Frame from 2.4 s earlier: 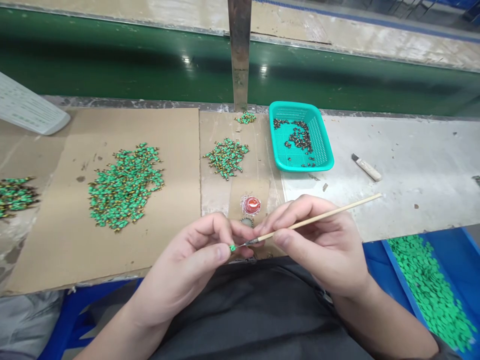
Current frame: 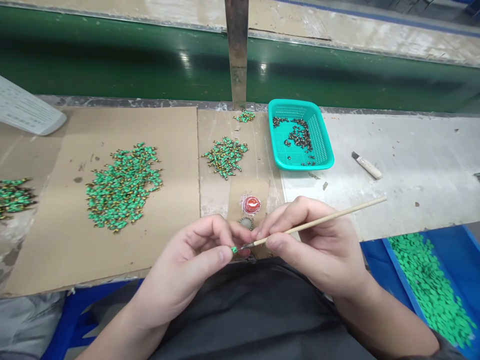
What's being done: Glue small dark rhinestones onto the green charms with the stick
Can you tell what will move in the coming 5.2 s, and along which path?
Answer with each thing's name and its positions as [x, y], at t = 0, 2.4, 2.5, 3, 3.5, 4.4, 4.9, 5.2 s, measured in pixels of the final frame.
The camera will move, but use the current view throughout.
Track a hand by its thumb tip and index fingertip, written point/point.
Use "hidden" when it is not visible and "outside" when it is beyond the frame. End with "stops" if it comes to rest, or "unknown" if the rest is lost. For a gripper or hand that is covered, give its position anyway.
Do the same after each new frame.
thin wooden stick with dark tip: [313, 223] [295, 149] [314, 151] [300, 244] [292, 242] [313, 243] [314, 262] [312, 261]
small green charm: [234, 249] hidden [212, 219] [244, 249] [245, 251] [241, 244] [250, 264] [249, 260]
small dark rhinestone: hidden hidden hidden [253, 250] [250, 251] [247, 243] [254, 266] [253, 263]
right hand: [262, 242]/[273, 245] [293, 153]/[292, 158] [292, 154]/[291, 161] [264, 243]/[270, 261] [261, 248]/[271, 261] [258, 243]/[260, 255] [255, 269]/[259, 280] [255, 266]/[256, 280]

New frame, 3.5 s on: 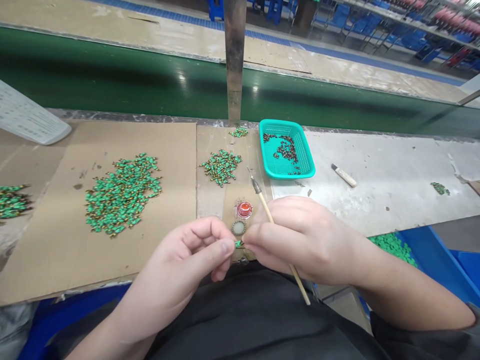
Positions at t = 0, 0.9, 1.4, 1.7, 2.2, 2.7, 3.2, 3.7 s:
thin wooden stick with dark tip: [278, 235] [293, 232] [293, 245] [292, 245] [289, 239] [291, 241] [282, 240] [290, 227]
small dark rhinestone: [243, 244] [240, 237] [246, 253] [245, 252] [244, 239] [245, 243] [243, 243] hidden
left hand: [243, 241]/[220, 265] [241, 240]/[227, 259] [229, 252]/[240, 260] [222, 254]/[237, 262] [240, 238]/[235, 255] [242, 234]/[235, 257] [244, 235]/[236, 253] [222, 196]/[222, 207]
right hand: [252, 239]/[261, 254] [250, 235]/[251, 244] [247, 254]/[250, 262] [246, 252]/[247, 262] [244, 241]/[248, 250] [247, 244]/[248, 253] [248, 245]/[245, 256] [257, 217]/[249, 223]

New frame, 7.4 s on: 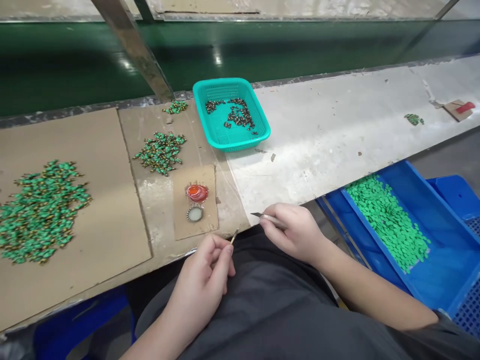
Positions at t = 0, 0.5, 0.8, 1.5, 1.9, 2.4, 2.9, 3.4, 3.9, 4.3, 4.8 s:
thin wooden stick with dark tip: [233, 239] [222, 246] [216, 248] [225, 243] stops
small knife with white handle: [270, 219] [256, 228] [249, 233] [247, 234] [248, 231] [246, 235] [247, 232] [246, 234] [249, 232] [246, 234] [248, 230]
left hand: [232, 243]/[228, 257] [217, 251]/[217, 263] [215, 257]/[210, 268] [224, 251]/[219, 263] stops
right hand: [262, 219]/[264, 227] [252, 225]/[255, 237] [247, 230]/[246, 239] [245, 229]/[247, 243] stops

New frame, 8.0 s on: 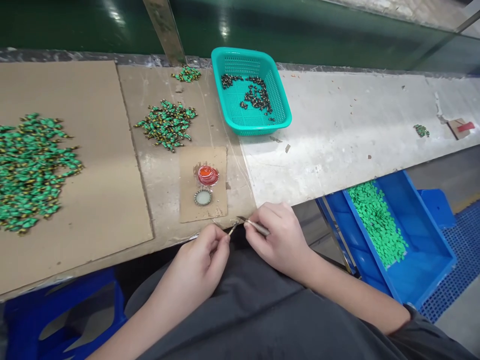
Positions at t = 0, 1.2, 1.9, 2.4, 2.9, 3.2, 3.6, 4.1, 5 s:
thin wooden stick with dark tip: [231, 232] [230, 231] [230, 232] [230, 231] [230, 233] [231, 243] [231, 250] [227, 257] [226, 244]
small knife with white handle: [257, 226] [260, 222] [260, 222] [272, 191] [277, 192] stops
left hand: [228, 237]/[223, 253] [226, 237]/[220, 254] [226, 237]/[221, 254] [225, 236]/[223, 252] [225, 238]/[223, 255] [225, 249]/[220, 270] [223, 253]/[223, 272] [221, 258]/[207, 290] [219, 250]/[227, 257]
right hand: [253, 220]/[257, 233] [256, 217]/[259, 232] [256, 216]/[259, 230] [264, 191]/[259, 188] [236, 223]/[236, 230] [232, 239]/[235, 245] [234, 245]/[237, 252] [230, 258]/[238, 266] [267, 205]/[268, 208]

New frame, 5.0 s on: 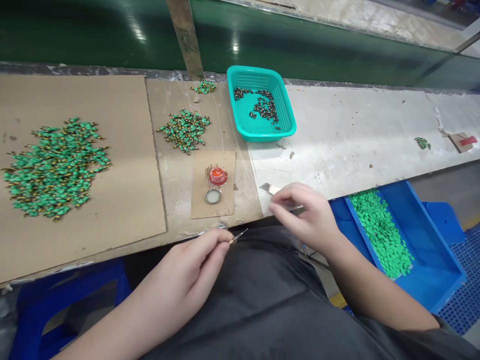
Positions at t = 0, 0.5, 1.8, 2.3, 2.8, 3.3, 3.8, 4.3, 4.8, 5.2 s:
thin wooden stick with dark tip: [233, 241] [229, 228] [235, 236] stops
small knife with white handle: [275, 191] [281, 205] [260, 236] [260, 232] [262, 227] [261, 228] [262, 232] [255, 238] [262, 233] [260, 233]
left hand: [226, 246]/[233, 253] [234, 226]/[237, 251] [237, 232]/[238, 261] [236, 231]/[237, 260] [236, 233]/[235, 261] [240, 235]/[234, 259] [245, 236]/[228, 260] [247, 234]/[227, 258] stops
right hand: [271, 207]/[272, 209] [276, 208]/[280, 209] [255, 232]/[256, 246] [254, 232]/[256, 246] [255, 230]/[256, 244] [255, 232]/[256, 246] [255, 234]/[255, 247] [253, 238]/[254, 252] [256, 234]/[255, 245] [256, 231]/[256, 246]

